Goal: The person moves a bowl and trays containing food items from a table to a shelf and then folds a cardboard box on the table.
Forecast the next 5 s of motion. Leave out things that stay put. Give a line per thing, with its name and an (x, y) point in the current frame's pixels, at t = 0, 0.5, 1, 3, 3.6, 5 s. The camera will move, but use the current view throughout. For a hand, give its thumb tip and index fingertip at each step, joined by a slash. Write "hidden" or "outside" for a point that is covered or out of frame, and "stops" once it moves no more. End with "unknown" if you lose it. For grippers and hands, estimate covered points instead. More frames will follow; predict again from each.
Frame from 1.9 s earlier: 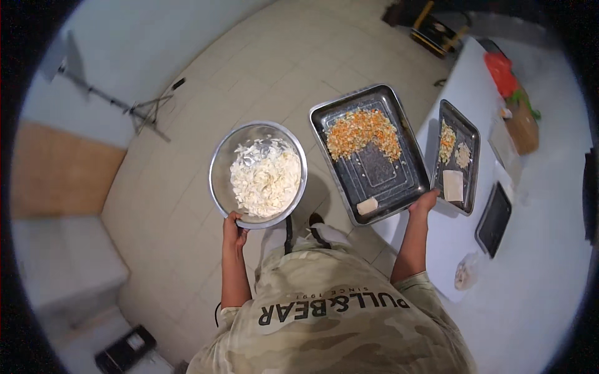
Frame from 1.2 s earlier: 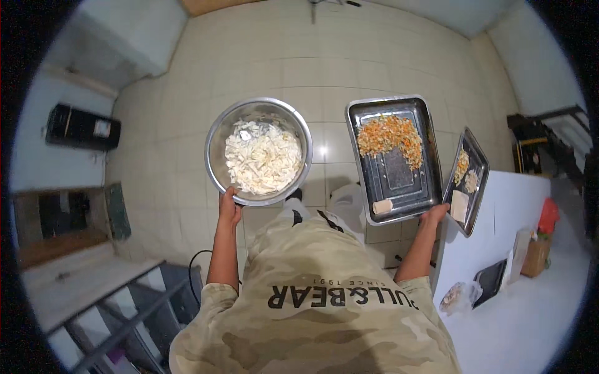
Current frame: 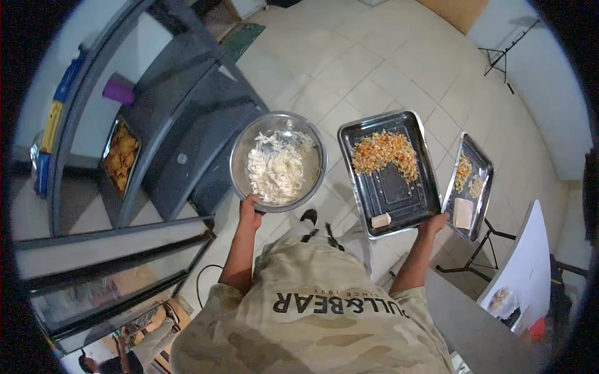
steel bowl of white shredded food: (278, 162) (240, 121) (158, 303) outside stops
large steel tray of diced carrots and vegetables: (389, 173) (359, 184) (353, 234) (489, 355) (494, 345) outside
small steel tray with chopped vegetables and a pale slab: (469, 186) (445, 180) (418, 157) (474, 361) (475, 354) outside
steel tray of fried fritters: (122, 156) (122, 156) (122, 156) (517, 362) (520, 353) outside
left hand: (254, 200)/(255, 195) (211, 163)/(216, 159) (179, 322)/(174, 311) (513, 355)/(511, 357) (518, 346)/(516, 348) outside
right hand: (444, 212)/(434, 204) (424, 213)/(413, 207) (423, 217)/(407, 216) (494, 351)/(490, 351) (495, 343)/(493, 340) outside

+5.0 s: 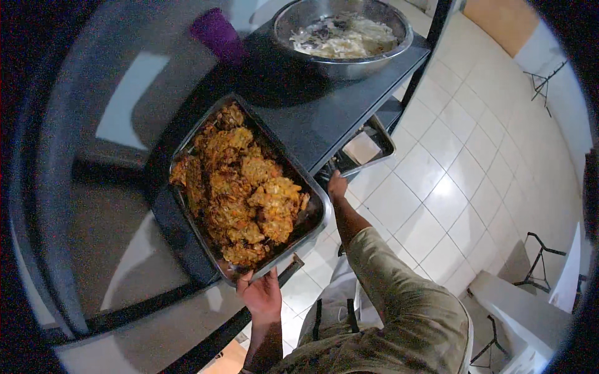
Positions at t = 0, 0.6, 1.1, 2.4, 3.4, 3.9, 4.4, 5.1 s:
large steel tray of diced carrots and vegetables: (325, 174) (317, 204) (317, 204) (317, 204) hidden hidden hidden hidden
small steel tray with chopped vegetables and a pale slab: (360, 145) (395, 184) outside hidden hidden hidden hidden hidden
steel tray of fried fritters: (246, 187) (254, 274) hidden hidden hidden hidden hidden hidden
left hand: (248, 273)/(246, 255) (256, 365)/(251, 346) unknown
right hand: (335, 169)/(335, 180) (403, 238)/(404, 226) unknown

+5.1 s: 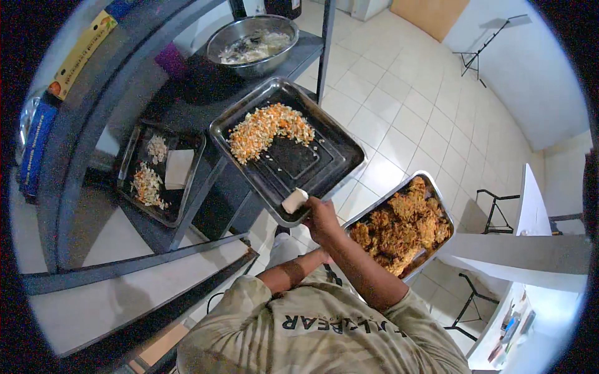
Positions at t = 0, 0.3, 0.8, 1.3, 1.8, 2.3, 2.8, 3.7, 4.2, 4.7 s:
large steel tray of diced carrots and vegetables: (286, 151) (266, 146) (236, 145) (218, 103) (413, 94) hidden hidden hidden hidden hidden
steel tray of fried fritters: (401, 229) (391, 220) (385, 211) (388, 197) (416, 169) (482, 151) (521, 146) (541, 155) (547, 193) (547, 218)
left hand: (333, 236)/(342, 230) (323, 231)/(332, 225) (312, 224)/(323, 218) (319, 205)/(329, 201) (410, 170)/(414, 168) (503, 157)/(504, 155) (528, 137)/(529, 137) (547, 136)/(547, 138) (559, 175)/(558, 175) (564, 216)/(562, 215)
right hand: (304, 202)/(299, 199) (283, 196)/(282, 188) (263, 189)/(261, 182) (234, 134)/(245, 130) (485, 178)/(478, 172) (523, 170)/(515, 165) (545, 160)/(540, 159) (553, 158)/(549, 159) (555, 185)/(554, 187) (557, 204)/(557, 202)

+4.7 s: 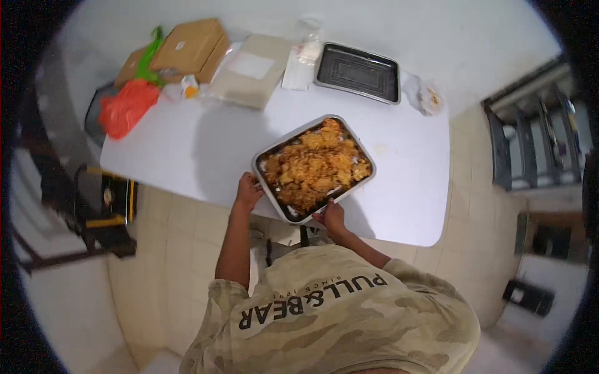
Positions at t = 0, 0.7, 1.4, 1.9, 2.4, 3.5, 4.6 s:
steel tray of fried fritters: (314, 168) (343, 144) stops
flat foldable cardboard box sheet: (251, 71) (251, 71) (259, 64) (247, 59) (233, 74) (238, 88) (238, 88)
clear plastic sleeve with pink strip: (250, 65) (250, 65) (250, 65) (245, 55) (259, 64) (265, 67) (265, 67)
left hand: (256, 172)/(264, 174) (167, 148)/(166, 145) (178, 136)/(175, 133) (182, 137)/(180, 134) (183, 135)/(181, 133) (190, 137)/(186, 139) (189, 137)/(186, 140)
right hand: (337, 199)/(329, 208) (211, 149)/(212, 151) (213, 77)/(215, 67) (208, 67)/(208, 58) (197, 86)/(196, 73) (306, 30)/(315, 29) (307, 38)/(317, 35)

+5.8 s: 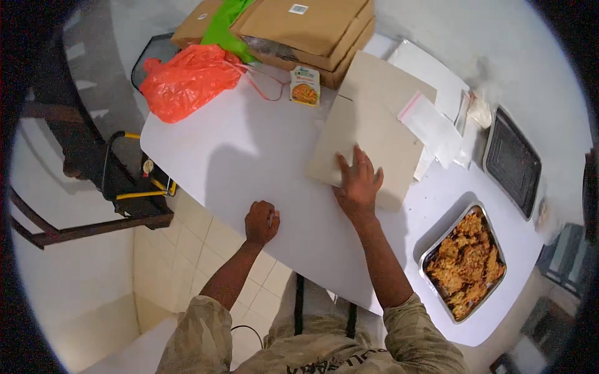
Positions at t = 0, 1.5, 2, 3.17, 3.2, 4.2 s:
flat foldable cardboard box sheet: (372, 129) (318, 210) (306, 207) (299, 204) (298, 204) (288, 213)
left hand: (274, 213)/(270, 213) (309, 306)/(324, 305) (320, 297)/(329, 289) (331, 279)/(321, 268) (331, 279)/(321, 268) (316, 303)/(334, 288)
right hand: (336, 188)/(339, 158) (339, 314)/(339, 316) (342, 296)/(343, 290) (372, 236)/(383, 223) (372, 238)/(382, 226) (334, 242)/(349, 219)

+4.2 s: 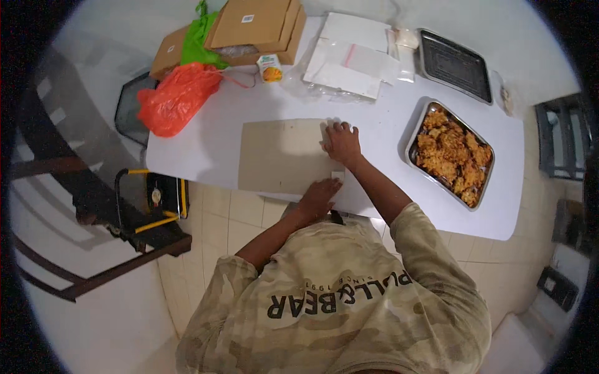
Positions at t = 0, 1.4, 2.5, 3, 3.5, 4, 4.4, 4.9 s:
flat foldable cardboard box sheet: (288, 156) (282, 152) (278, 146) (277, 141) (277, 143) (277, 140) (281, 136) (287, 140)
left hand: (330, 204)/(338, 183) (300, 171)/(308, 162) (294, 171)/(282, 131) (293, 167)/(288, 130) unknown
right hand: (324, 146)/(328, 127) (303, 142)/(303, 132) (304, 171)/(299, 133) (303, 167)/(297, 130) (304, 167)/(297, 131) (303, 164)/(298, 127) (306, 160)/(301, 125) (314, 166)/(306, 129)

